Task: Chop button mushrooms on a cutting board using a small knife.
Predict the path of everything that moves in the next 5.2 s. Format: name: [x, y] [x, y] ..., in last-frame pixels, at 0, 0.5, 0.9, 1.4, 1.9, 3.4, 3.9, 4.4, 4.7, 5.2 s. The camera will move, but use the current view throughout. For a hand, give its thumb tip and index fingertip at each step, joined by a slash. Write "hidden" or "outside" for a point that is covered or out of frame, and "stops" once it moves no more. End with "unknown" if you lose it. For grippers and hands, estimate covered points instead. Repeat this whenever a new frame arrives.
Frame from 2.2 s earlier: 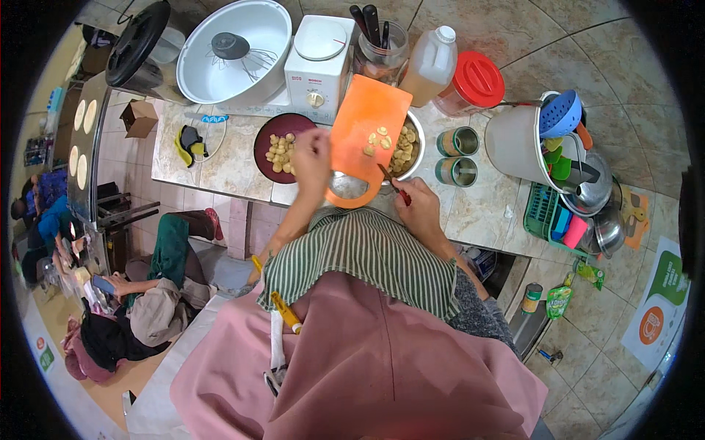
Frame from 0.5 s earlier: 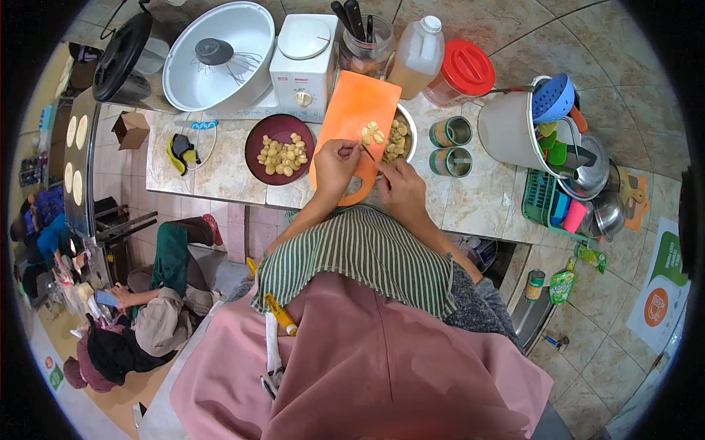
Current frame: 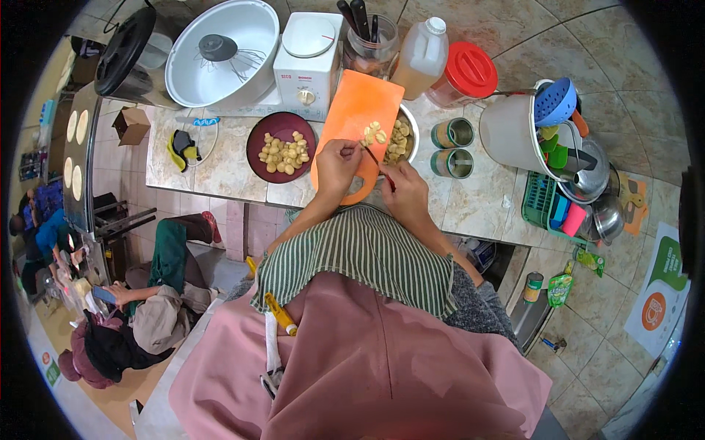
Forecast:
small red-handled knife: [379, 166] [378, 169] [368, 158] [373, 157] [370, 162] [367, 160] [365, 163] [369, 156] stops
button mushroom: hidden hidden [298, 132] [356, 147] [355, 150] [356, 149] [357, 151] hidden hidden hidden
button mushroom: hidden hidden hidden hidden hidden hidden hidden hidden [293, 128] [352, 148]
left hand: [359, 149]/[355, 146] [346, 145]/[344, 142] [303, 136]/[292, 130] [355, 155]/[352, 141] [354, 150]/[353, 148] [352, 150]/[351, 149] [353, 150]/[352, 150] [305, 141]/[294, 136] [302, 135]/[292, 130] [349, 147]/[347, 138]
right hand: [386, 181]/[382, 166] [387, 180]/[382, 166] [376, 169]/[373, 154] [379, 170]/[377, 154] [378, 178]/[373, 160] [379, 176]/[373, 160] [376, 176]/[371, 162] [377, 170]/[374, 156] stops

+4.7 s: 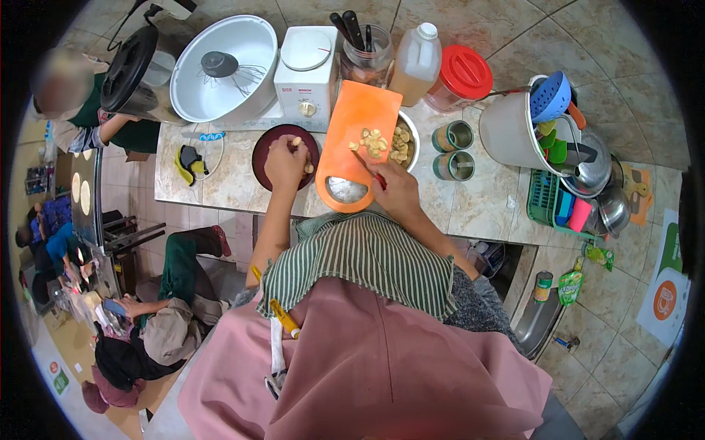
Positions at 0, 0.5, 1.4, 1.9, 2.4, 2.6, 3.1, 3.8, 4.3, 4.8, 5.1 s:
small red-handled knife: [369, 168] [370, 163] [372, 171] [369, 166] [374, 171] [369, 168] [370, 169] [367, 168] [386, 182] [379, 166] [374, 168]
button mushroom: [295, 142] [354, 158] [359, 164] [359, 161] [359, 161] [359, 161] [359, 162] [359, 161] hidden hidden hidden
button mushroom: hidden hidden hidden hidden hidden hidden hidden hidden hidden [300, 148] [351, 155]
left hand: [305, 148]/[295, 143] [350, 157]/[349, 148] [357, 161]/[356, 159] [357, 161]/[355, 160] [355, 160]/[355, 159] [353, 161]/[354, 159] [352, 162]/[353, 159] [353, 163]/[354, 161] [306, 144]/[306, 140] [306, 150]/[300, 149] [356, 162]/[346, 153]
right hand: [377, 178]/[374, 164] [376, 176]/[374, 160] [382, 186]/[377, 170] [378, 181]/[372, 164] [386, 186]/[379, 170] [380, 182]/[373, 165] [382, 185]/[375, 171] [376, 181]/[369, 166] [393, 194]/[386, 180] [385, 179]/[381, 164] [382, 181]/[377, 166]

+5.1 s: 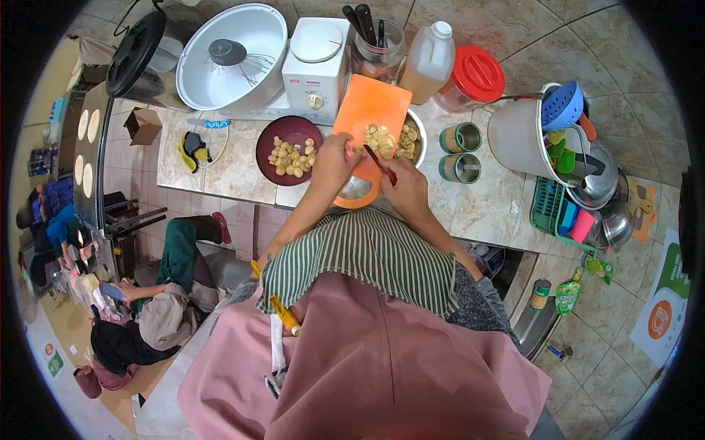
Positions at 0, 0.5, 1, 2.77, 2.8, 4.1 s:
small red-handled knife: [380, 164] [379, 162] [379, 159] [373, 164] [373, 164] [384, 179]
left hand: [362, 157]/[352, 147] [360, 148]/[355, 138] [360, 154]/[359, 141] [357, 155]/[356, 151] [356, 155]/[356, 151] [316, 137]/[309, 133]
right hand: [387, 178]/[384, 162] [385, 176]/[382, 160] [385, 173]/[383, 157] [384, 181]/[381, 167] [382, 180]/[379, 167] [389, 190]/[385, 177]

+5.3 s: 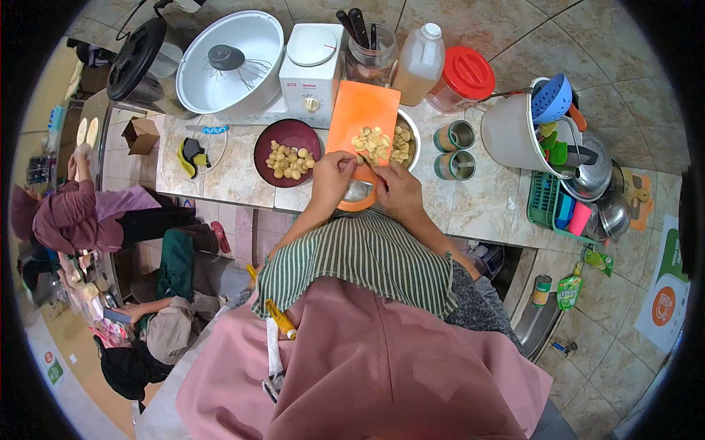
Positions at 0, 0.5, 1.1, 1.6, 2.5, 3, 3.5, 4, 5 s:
button mushroom: hidden hidden hidden hidden hidden [343, 154] [355, 158] stops
left hand: [356, 162]/[353, 158] [355, 161]/[354, 159] [352, 162]/[352, 160] [306, 147]/[300, 143] [308, 156]/[301, 150] [348, 157]/[339, 156] [355, 159]/[353, 159] stops

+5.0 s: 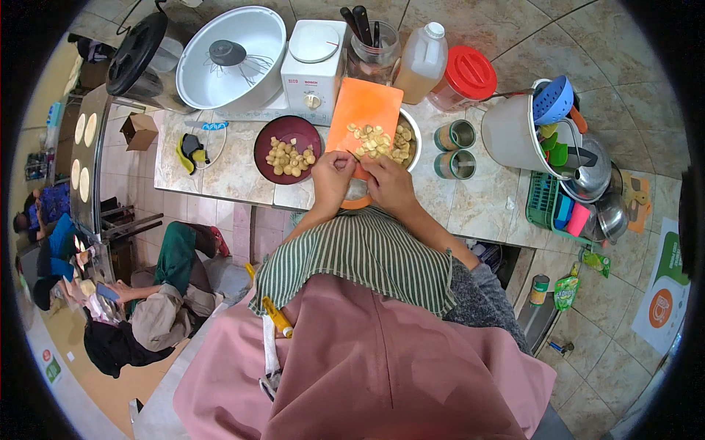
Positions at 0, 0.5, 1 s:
small red-handled knife: [360, 163] [416, 178] [418, 178]
pile of mushroom slices: [372, 140] [386, 144] [395, 150]
left hand: [354, 161]/[349, 157] [388, 166]/[374, 130] [381, 161]/[355, 127]
right hand: [372, 178]/[367, 167] [418, 192]/[419, 176] [419, 190]/[421, 174]

